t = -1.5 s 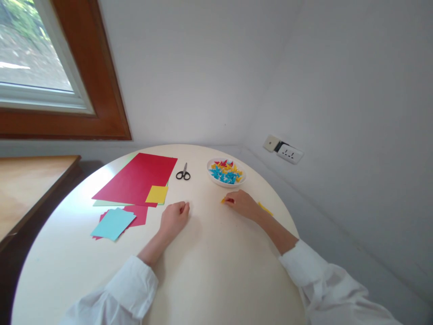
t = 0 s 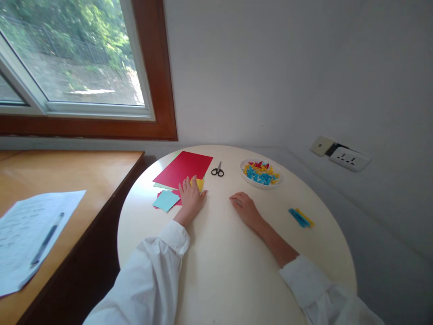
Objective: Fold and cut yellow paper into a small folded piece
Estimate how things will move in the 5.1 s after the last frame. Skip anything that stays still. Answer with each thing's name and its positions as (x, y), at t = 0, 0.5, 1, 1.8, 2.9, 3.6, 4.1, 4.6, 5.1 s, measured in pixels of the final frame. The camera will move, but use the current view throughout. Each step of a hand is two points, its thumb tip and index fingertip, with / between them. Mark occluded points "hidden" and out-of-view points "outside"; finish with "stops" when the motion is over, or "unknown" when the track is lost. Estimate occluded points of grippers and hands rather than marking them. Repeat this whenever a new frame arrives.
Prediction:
yellow paper square: (199, 184) (201, 185) (202, 185) (222, 200) (230, 193) (225, 198) stops
left hand: (204, 189)/(194, 176) (201, 191)/(198, 180) (196, 191)/(199, 183) (221, 200)/(220, 203) (215, 195)/(213, 187) (215, 194)/(215, 198) (216, 195)/(214, 199) (217, 195)/(214, 201) (218, 197)/(216, 195)
right hand: (233, 200)/(229, 200) (232, 201)/(229, 203) (232, 201)/(229, 203) (230, 199)/(229, 196) (234, 196)/(234, 196) (237, 195)/(230, 194) (232, 199)/(230, 204) (235, 196)/(234, 202) (239, 197)/(237, 195)

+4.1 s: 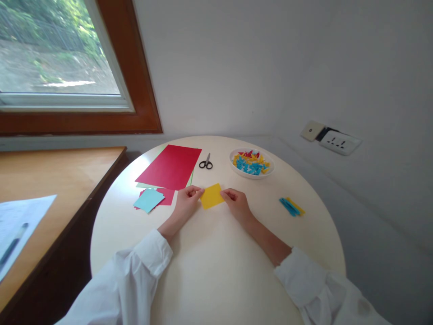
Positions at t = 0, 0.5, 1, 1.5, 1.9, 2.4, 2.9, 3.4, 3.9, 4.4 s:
yellow paper square: (212, 196) (215, 196) (214, 194) (212, 193) (213, 204) stops
left hand: (204, 190)/(202, 194) (204, 190)/(202, 196) (206, 191)/(204, 190) (207, 194)/(206, 192) (199, 203)/(203, 203) (198, 222)/(205, 221) (207, 224)/(212, 212) (209, 227)/(211, 211) (211, 228)/(213, 211) (219, 241)/(221, 218)
right hand: (221, 193)/(219, 198) (223, 190)/(223, 195) (228, 190)/(226, 188) (217, 203)/(216, 205) (217, 213)/(216, 215) (220, 209)/(218, 212) (219, 201)/(218, 206) stops

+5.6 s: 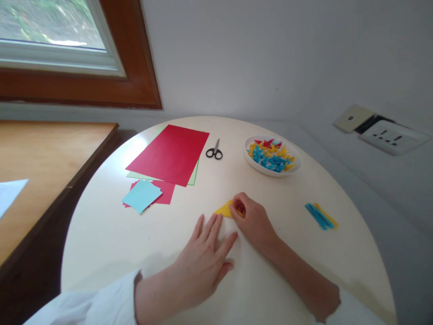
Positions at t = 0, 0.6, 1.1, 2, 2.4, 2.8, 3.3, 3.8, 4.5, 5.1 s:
left hand: (233, 263)/(237, 234) (233, 263)/(237, 234) (232, 259)/(235, 232) (232, 260)/(235, 233) (232, 258)/(235, 233) (232, 256)/(234, 230) (231, 241)/(228, 218) stops
right hand: (233, 205)/(234, 207) (233, 205)/(233, 209) (234, 206)/(233, 210) (234, 206)/(232, 210) (234, 206)/(233, 210) (234, 206)/(232, 210) (234, 207)/(232, 210) (234, 207)/(231, 211) (236, 210)/(229, 210) (238, 212)/(233, 208)

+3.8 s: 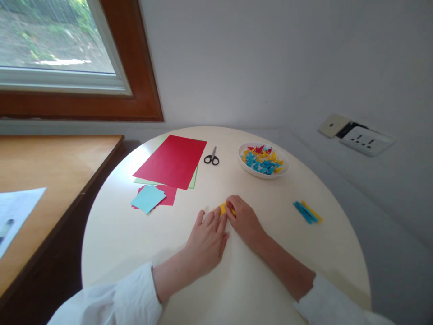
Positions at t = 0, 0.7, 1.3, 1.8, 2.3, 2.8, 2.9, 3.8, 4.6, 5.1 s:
yellow paper square: (224, 209) (224, 209) (227, 208) (229, 210) (226, 210) (228, 211) (228, 211) (229, 213) (231, 214) (231, 216)
left hand: (228, 232)/(227, 214) (227, 233)/(227, 216) (227, 232)/(227, 216) (227, 232)/(230, 217) (217, 227)/(217, 215) (216, 228)/(217, 215) (216, 228)/(217, 215) (225, 221)/(223, 205) (216, 215)/(220, 215) (220, 215)/(224, 209)
right hand: (229, 206)/(227, 209) (231, 209)/(225, 209) (233, 211)/(229, 207) (249, 217)/(233, 210) (242, 225)/(225, 218) (251, 223)/(239, 215) (251, 224)/(237, 212) (238, 220)/(232, 212) (237, 218)/(236, 206) (239, 218)/(238, 218)

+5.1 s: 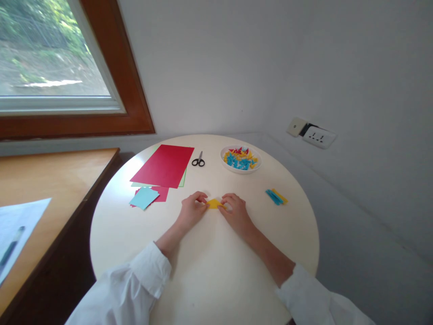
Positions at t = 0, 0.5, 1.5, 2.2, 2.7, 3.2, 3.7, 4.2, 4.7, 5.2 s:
left hand: (205, 205)/(208, 200) (208, 208)/(211, 206) (210, 212)/(212, 217) (209, 210)/(210, 214) (209, 209)/(210, 213) (210, 209)/(209, 212) (210, 209)/(209, 213) (210, 210)/(209, 214) (210, 210)/(209, 213) (211, 210)/(220, 210)

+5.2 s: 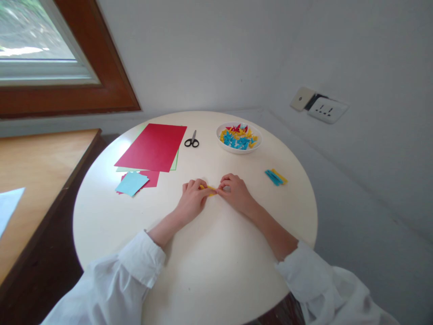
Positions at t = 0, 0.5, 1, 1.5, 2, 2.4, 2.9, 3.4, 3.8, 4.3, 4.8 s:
yellow paper square: (210, 190) (211, 191) (209, 190) (210, 191) (211, 191) (211, 191) (210, 191) (210, 190) (210, 192) (206, 187) (203, 182)
left hand: (206, 194)/(216, 194) (207, 198)/(216, 196) (201, 199)/(216, 194) (198, 199)/(213, 197) (196, 200)/(213, 196) (197, 200)/(213, 197) (199, 200)/(212, 196) (195, 200)/(212, 197) (196, 199)/(207, 185) (204, 198)/(204, 194) (203, 189)/(200, 193)
right hand: (218, 190)/(219, 192) (220, 189)/(220, 184) (227, 197)/(214, 193) (226, 199)/(212, 195) (223, 199)/(210, 196) (231, 198)/(217, 195) (227, 198)/(215, 190) (226, 196)/(217, 192) (214, 195)/(213, 191) (215, 186)/(215, 187) (211, 187)/(213, 184)

